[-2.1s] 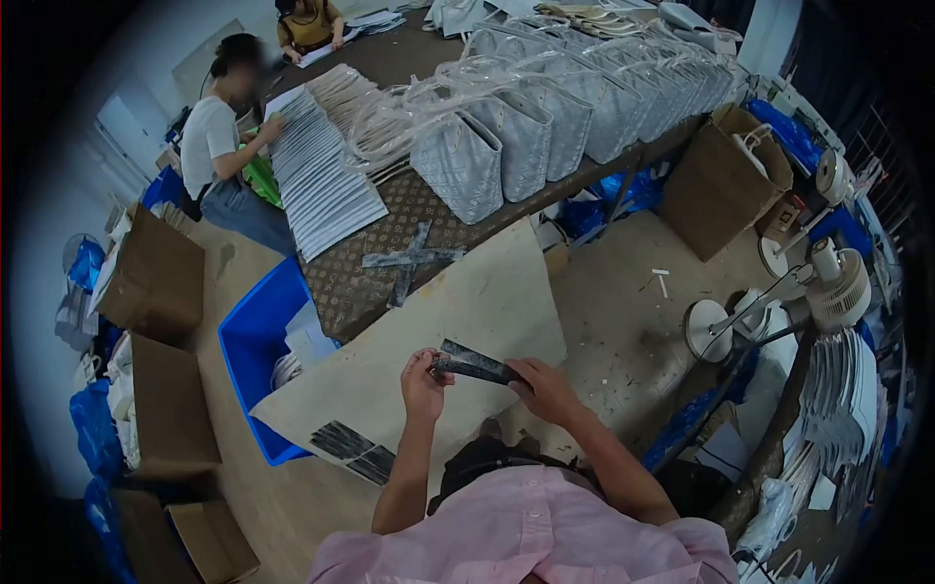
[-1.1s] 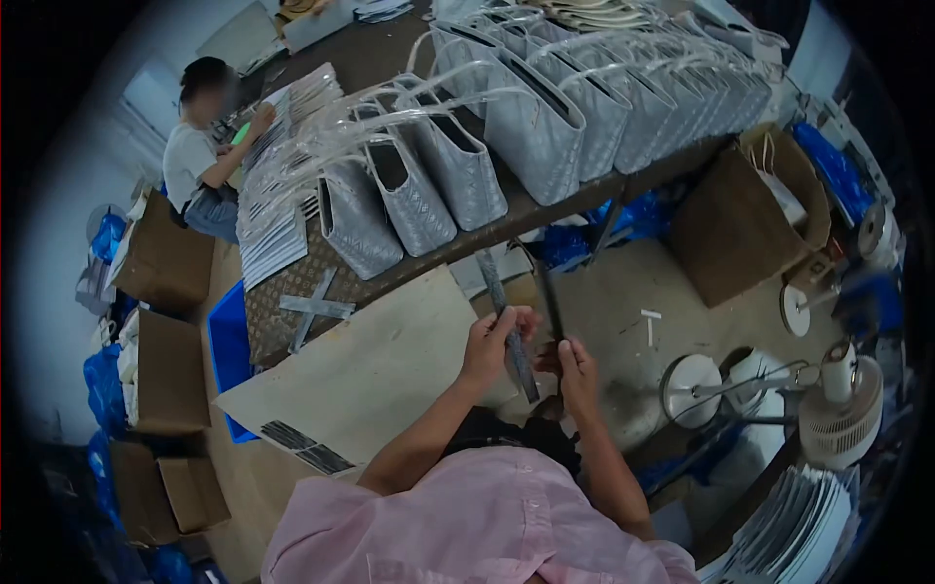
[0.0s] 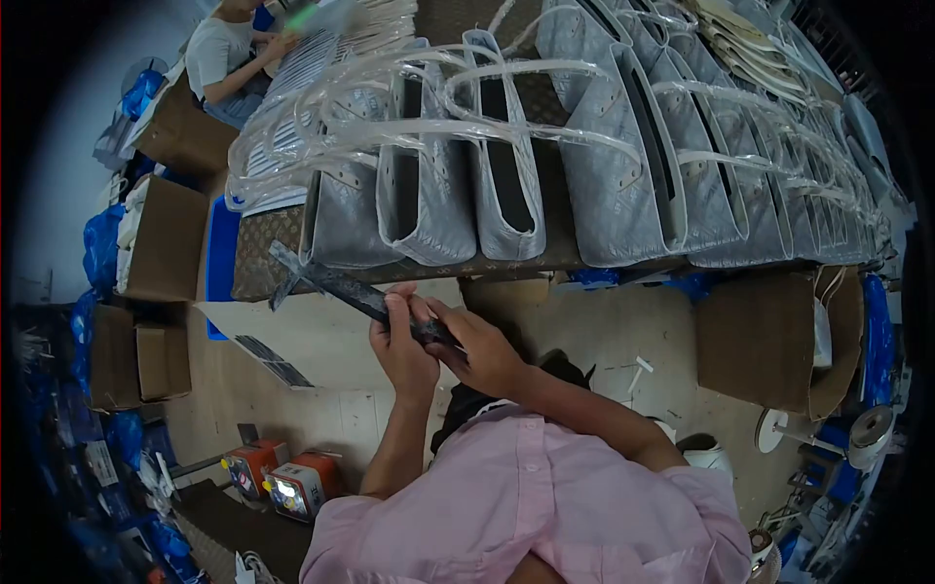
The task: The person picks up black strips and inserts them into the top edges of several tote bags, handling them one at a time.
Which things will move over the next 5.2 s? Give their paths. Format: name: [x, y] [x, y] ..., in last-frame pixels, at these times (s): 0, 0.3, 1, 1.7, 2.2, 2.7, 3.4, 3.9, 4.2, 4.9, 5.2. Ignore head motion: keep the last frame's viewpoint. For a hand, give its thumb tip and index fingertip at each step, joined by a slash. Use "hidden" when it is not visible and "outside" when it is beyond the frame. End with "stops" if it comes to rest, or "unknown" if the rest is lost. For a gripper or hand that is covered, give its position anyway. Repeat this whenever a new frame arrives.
black strip: [373, 302] [460, 311] [549, 305] [571, 269] [611, 224] [527, 77] [795, 188] [857, 258] [786, 255] [799, 256] [753, 182]
black strip: [383, 314] [466, 321] [613, 255] [632, 291] [663, 260] [577, 81] [803, 230] [847, 283] [785, 303] [793, 312] [765, 243]
silver patterned tote bag: [504, 161] [504, 161] [504, 161] [504, 161] [504, 161] [504, 161] [552, 163] [610, 191] [655, 205] [604, 163] [592, 167]
left hand: [395, 296]/[416, 287] [462, 302]/[475, 282] [545, 296]/[557, 273] [598, 286]/[591, 262] [492, 252]/[472, 236] [427, 118]/[435, 115] [576, 125]/[569, 103] [674, 185]/[682, 154] [659, 177]/[688, 134] [649, 202]/[636, 146] [636, 194]/[638, 148]
right hand: [437, 350]/[433, 304] [496, 352]/[490, 304] [621, 293]/[596, 291] [607, 323]/[599, 313] [637, 281]/[631, 281] [566, 123]/[565, 108] [783, 203]/[776, 189] [834, 263]/[825, 246] [766, 288]/[764, 279] [769, 296]/[770, 283] [718, 239]/[723, 217]

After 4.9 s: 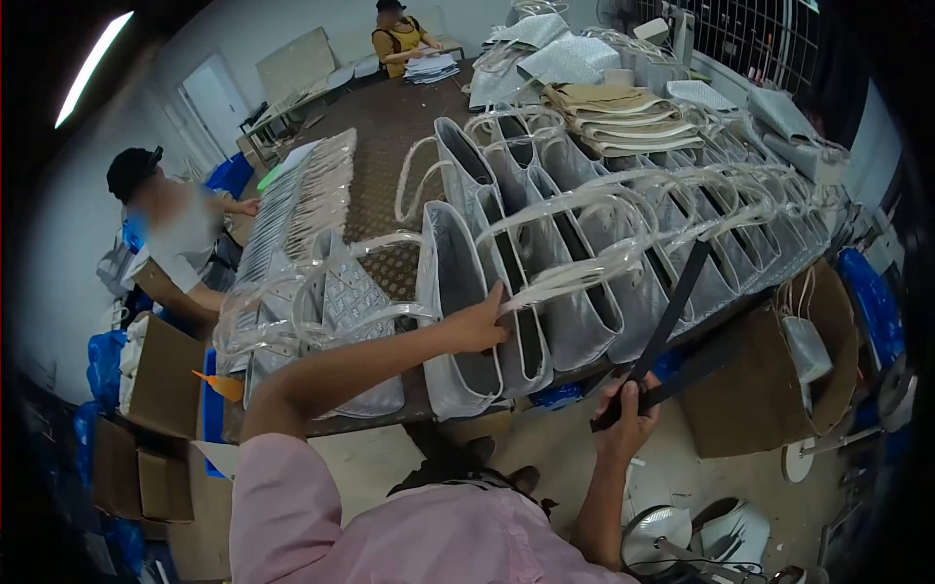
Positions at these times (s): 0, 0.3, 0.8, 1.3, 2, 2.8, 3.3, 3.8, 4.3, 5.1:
black strip: [665, 324] [545, 293] [468, 260] [444, 261] [441, 281] [454, 274] [463, 277] [463, 277] [461, 286] [405, 286]
black strip: [675, 383] [568, 346] [502, 262] [475, 251] [480, 265] [485, 277] [489, 271] [488, 276] [505, 280] [400, 295]
silver patterned tote bag: [457, 314] [438, 324] [412, 300] [404, 290] [421, 300] [425, 299] [437, 301] [432, 307] [433, 306] [416, 306]
left hand: [505, 335]/[492, 286] [474, 337]/[483, 292] [422, 230]/[429, 223] [431, 231]/[437, 223] [428, 246]/[426, 240] [439, 244]/[433, 235] [447, 243]/[439, 234] [452, 244]/[442, 235] [438, 243]/[432, 232] [386, 277]/[396, 281]
right hand: [634, 381]/[638, 367] [513, 361]/[527, 337] [466, 290]/[481, 280] [449, 292]/[461, 284] [460, 330]/[464, 320] [478, 322]/[487, 311] [489, 317]/[497, 313] [490, 312]/[493, 307] [506, 336]/[519, 332] [405, 315]/[414, 302]

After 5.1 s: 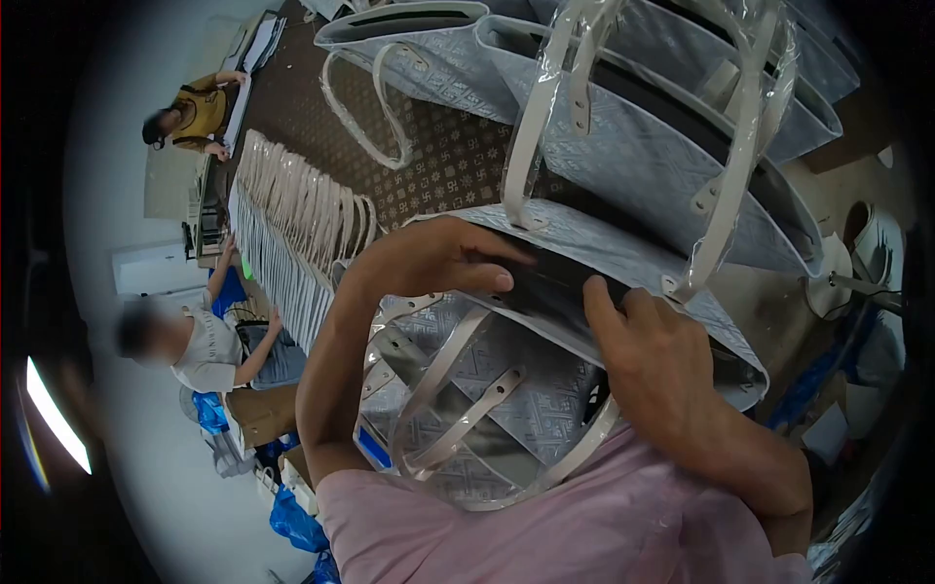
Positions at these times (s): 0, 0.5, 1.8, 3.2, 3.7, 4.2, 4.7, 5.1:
black strip: [562, 295] [571, 304] [570, 339] [598, 325] hidden hidden hidden hidden
silver patterned tote bag: [584, 277] [578, 293] [574, 314] [603, 271] [573, 234] [577, 298] stops
left hand: [511, 286]/[516, 264] [497, 279]/[510, 272] [482, 306]/[505, 297] [506, 299]/[532, 274] [451, 194]/[449, 157] [420, 580]/[390, 560] [666, 471]/[668, 463] [587, 473]/[590, 463]
right hand: [613, 331]/[608, 295] [639, 372]/[635, 326] [649, 381]/[640, 367] [662, 397]/[669, 372] [640, 345]/[654, 292] [575, 268]/[566, 290] [735, 476]/[709, 458] [673, 510]/[663, 506]

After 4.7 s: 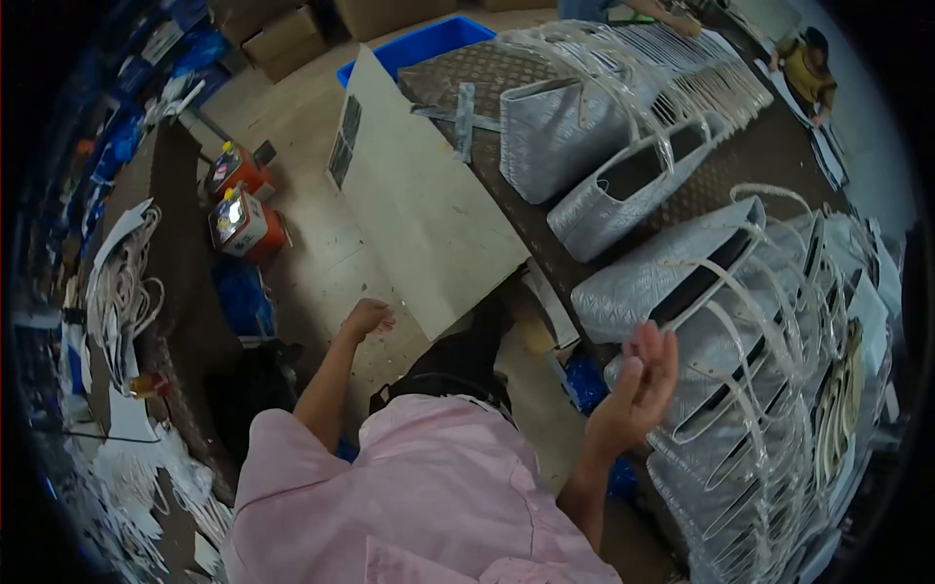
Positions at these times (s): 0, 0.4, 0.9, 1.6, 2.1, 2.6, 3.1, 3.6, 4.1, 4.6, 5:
black strip: [465, 121] [465, 121] [454, 113] [379, 76] [406, 80] [410, 70] [455, 78] [592, 99] outside [655, 17] outside
black strip: hidden hidden [456, 121] [385, 95] [407, 101] [400, 96] [703, 305] [769, 363] [639, 57] [781, 233] [692, 118]
glue-coated black strip stack: [450, 115] [450, 115] [450, 115] [432, 135] [470, 97] [475, 112] stops
silver patterned tote bag: [628, 190] [628, 190] [628, 190] [628, 190] [628, 190] [628, 190] [628, 190] [628, 190] [648, 151] [680, 124] [662, 158]
left hand: [392, 307]/[393, 311] [431, 220]/[432, 227] [444, 140]/[447, 146] [357, 119]/[375, 117] [386, 122]/[402, 123] [411, 154]/[425, 148] [423, 119]/[451, 121] [564, 136]/[573, 126] outside/[559, 3] [646, 27]/[644, 35] outside
right hand: [644, 359]/[666, 332] [548, 303]/[548, 293] [469, 182]/[471, 181] [444, 165]/[458, 147] [459, 120]/[476, 103] [422, 127]/[426, 143] [657, 329]/[655, 296] [709, 384]/[702, 372] [644, 105]/[660, 94] [724, 200]/[733, 204] [690, 133]/[711, 138]

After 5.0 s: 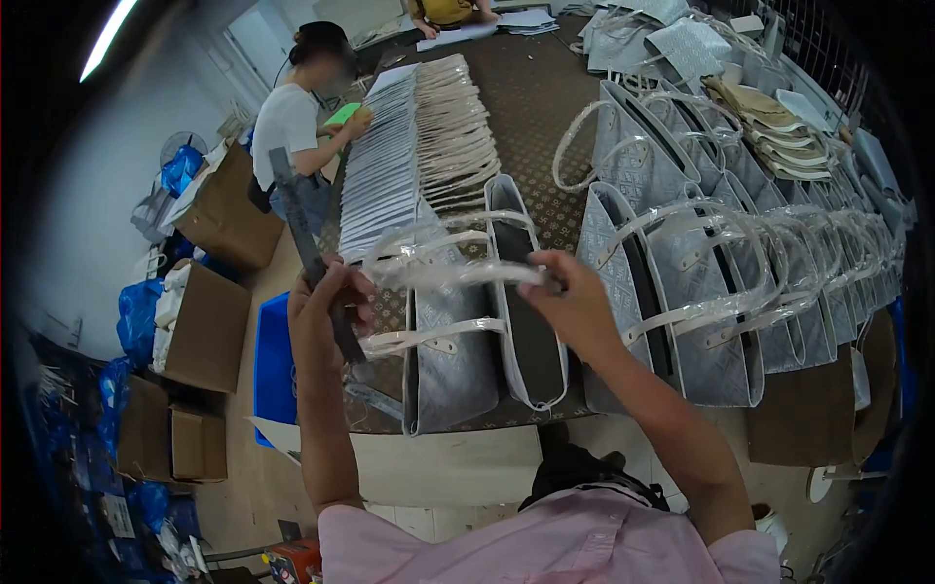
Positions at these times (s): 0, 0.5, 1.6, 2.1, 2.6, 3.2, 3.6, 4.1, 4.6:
black strip: [314, 260] [582, 209] hidden [212, 511] [298, 532] [325, 424] [361, 295] [420, 207] [421, 230]
black strip: [511, 274] [694, 316] hidden [231, 453] [289, 483] [359, 356] [459, 324] [454, 248] [462, 271]
silver patterned tote bag: [523, 299] [527, 313] [527, 313] [527, 313] [513, 299] [481, 304] [513, 354] [467, 314] [466, 305]
left hand: [342, 266]/[349, 264] [578, 236]/[584, 238] unknown
right hand: [530, 294]/[539, 261] [721, 323]/[687, 301] unknown

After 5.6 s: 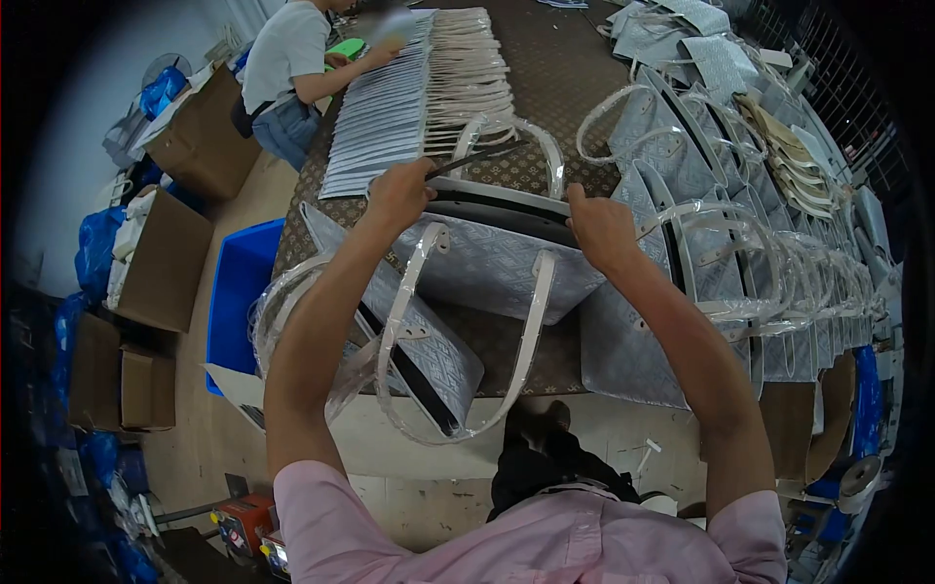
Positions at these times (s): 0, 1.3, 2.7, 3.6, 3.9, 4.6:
black strip: [470, 159] [406, 151] [557, 178] [508, 265] [502, 282] [505, 295]
black strip: [500, 218] [449, 201] [565, 206] hidden hidden hidden
silver patterned tote bag: [497, 255] [479, 256] [552, 271] [506, 264] [494, 276] [504, 294]
left hand: [426, 191]/[429, 165] [373, 185]/[374, 175] [510, 178]/[514, 149] [456, 242]/[453, 244] [439, 265]/[443, 264] [428, 276]/[432, 275]
right hand: [583, 217]/[582, 207] [449, 194]/[475, 182] [591, 215]/[582, 178] [567, 271]/[556, 269] [572, 291]/[557, 290] [569, 300]/[556, 301]

